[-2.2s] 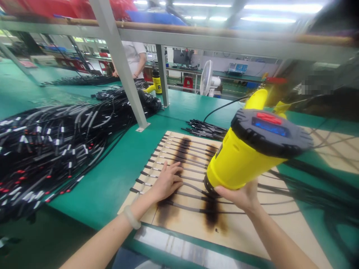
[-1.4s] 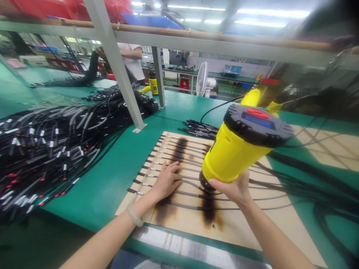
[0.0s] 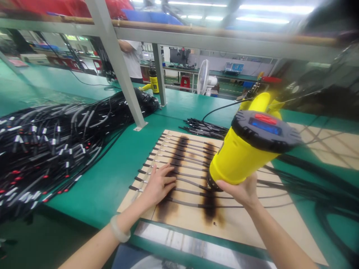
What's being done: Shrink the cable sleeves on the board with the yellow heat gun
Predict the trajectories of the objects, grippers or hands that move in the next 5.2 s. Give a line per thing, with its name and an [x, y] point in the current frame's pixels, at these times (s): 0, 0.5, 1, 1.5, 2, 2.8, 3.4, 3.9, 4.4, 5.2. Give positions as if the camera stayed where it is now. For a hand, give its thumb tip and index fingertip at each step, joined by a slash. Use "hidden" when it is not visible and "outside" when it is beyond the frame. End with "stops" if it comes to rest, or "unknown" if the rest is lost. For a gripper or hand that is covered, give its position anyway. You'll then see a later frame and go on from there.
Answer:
yellow heat gun: [247, 148] [247, 145] [255, 148] [241, 154] [249, 154] [255, 154] [257, 155] [240, 163] [245, 169] [258, 164]
left hand: [174, 183]/[177, 182] [177, 183]/[180, 183] [181, 185]/[183, 188] [183, 184]/[186, 185] [180, 187]/[183, 188] [188, 184]/[191, 184] unknown
right hand: [216, 180]/[224, 167] [217, 179]/[225, 166] [216, 182]/[222, 172] [213, 189]/[220, 171] [219, 188]/[227, 172] [222, 190]/[228, 175] [221, 189]/[228, 174] [209, 209]/[215, 189] [213, 211]/[219, 195] [222, 204]/[227, 188]

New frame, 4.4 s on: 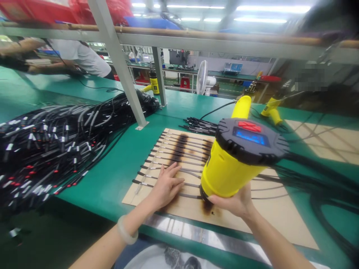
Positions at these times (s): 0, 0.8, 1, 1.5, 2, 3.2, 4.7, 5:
yellow heat gun: [236, 157] [247, 152] [249, 153] [249, 154] [248, 149] [256, 148] [245, 132] [242, 131]
right hand: [207, 194]/[212, 181] [215, 188]/[220, 175] [215, 189]/[219, 179] [217, 187]/[220, 177] [215, 186]/[222, 172] [217, 177]/[224, 165] [216, 164]/[226, 150] [213, 162]/[224, 147]

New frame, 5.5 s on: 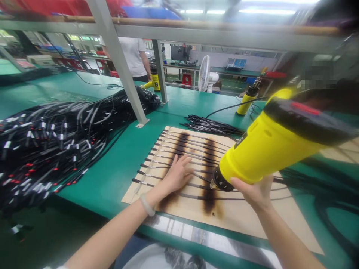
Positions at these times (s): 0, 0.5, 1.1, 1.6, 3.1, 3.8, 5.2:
yellow heat gun: [272, 142] [268, 150] [259, 154] [254, 145] [242, 120] [238, 108] [227, 97]
left hand: [192, 176]/[194, 174] [192, 177]/[194, 174] [174, 186]/[177, 182] [168, 194]/[172, 187] [149, 206]/[156, 197] [152, 203]/[156, 194] unknown
right hand: [228, 176]/[238, 163] [224, 182]/[233, 171] [221, 186]/[229, 173] [219, 176]/[228, 162] [216, 143]/[226, 131] [214, 134]/[228, 121] [210, 117]/[224, 106]

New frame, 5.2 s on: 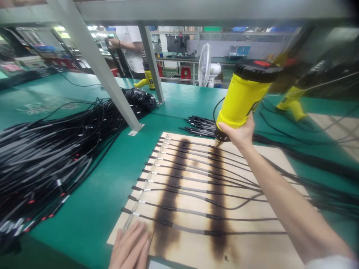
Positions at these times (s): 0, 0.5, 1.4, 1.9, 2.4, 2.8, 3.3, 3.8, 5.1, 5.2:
yellow heat gun: [242, 99] [151, 145] [102, 160] [104, 164] [106, 162] stops
right hand: [218, 126]/[236, 109] [180, 184]/[176, 151] [258, 241]/[256, 233] [256, 240]/[253, 230] [256, 239]/[252, 236] [265, 240]/[266, 249] [267, 242]/[267, 251] [272, 243]/[273, 255] stops

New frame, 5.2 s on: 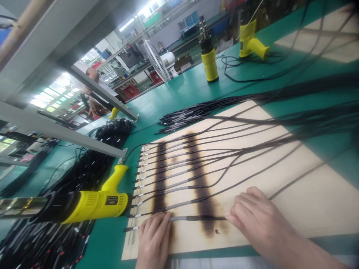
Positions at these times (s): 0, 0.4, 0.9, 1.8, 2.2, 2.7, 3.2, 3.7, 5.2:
yellow heat gun: [90, 203] [90, 203] [90, 203] [90, 207] [90, 199] [94, 187] [118, 199] [161, 221] [167, 248]
black cable with shrink sleeve: [211, 217] [205, 216] [204, 218] [215, 216] [215, 222] [213, 229] stops
left hand: [165, 227]/[172, 214] [164, 228]/[171, 214] [165, 229]/[171, 214] [113, 216]/[90, 217] [114, 199]/[99, 198] [23, 230]/[58, 190] unknown
right hand: [233, 213]/[240, 224] [218, 208]/[227, 221] [215, 213]/[225, 224] [243, 206]/[244, 209] [282, 244]/[273, 226] unknown

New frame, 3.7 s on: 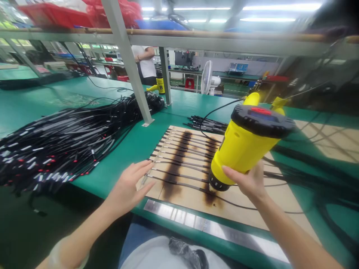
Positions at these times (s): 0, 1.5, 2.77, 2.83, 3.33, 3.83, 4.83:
yellow heat gun: [246, 142] [252, 147] [251, 139] [255, 143] [257, 149] [256, 149] [246, 138]
left hand: [154, 183]/[156, 166] [154, 187]/[155, 173] stops
right hand: [220, 168]/[226, 155] [225, 174]/[230, 162] [223, 166]/[231, 153] [224, 169]/[232, 155] [224, 178]/[232, 163] [224, 180]/[230, 170] [219, 165]/[225, 157]

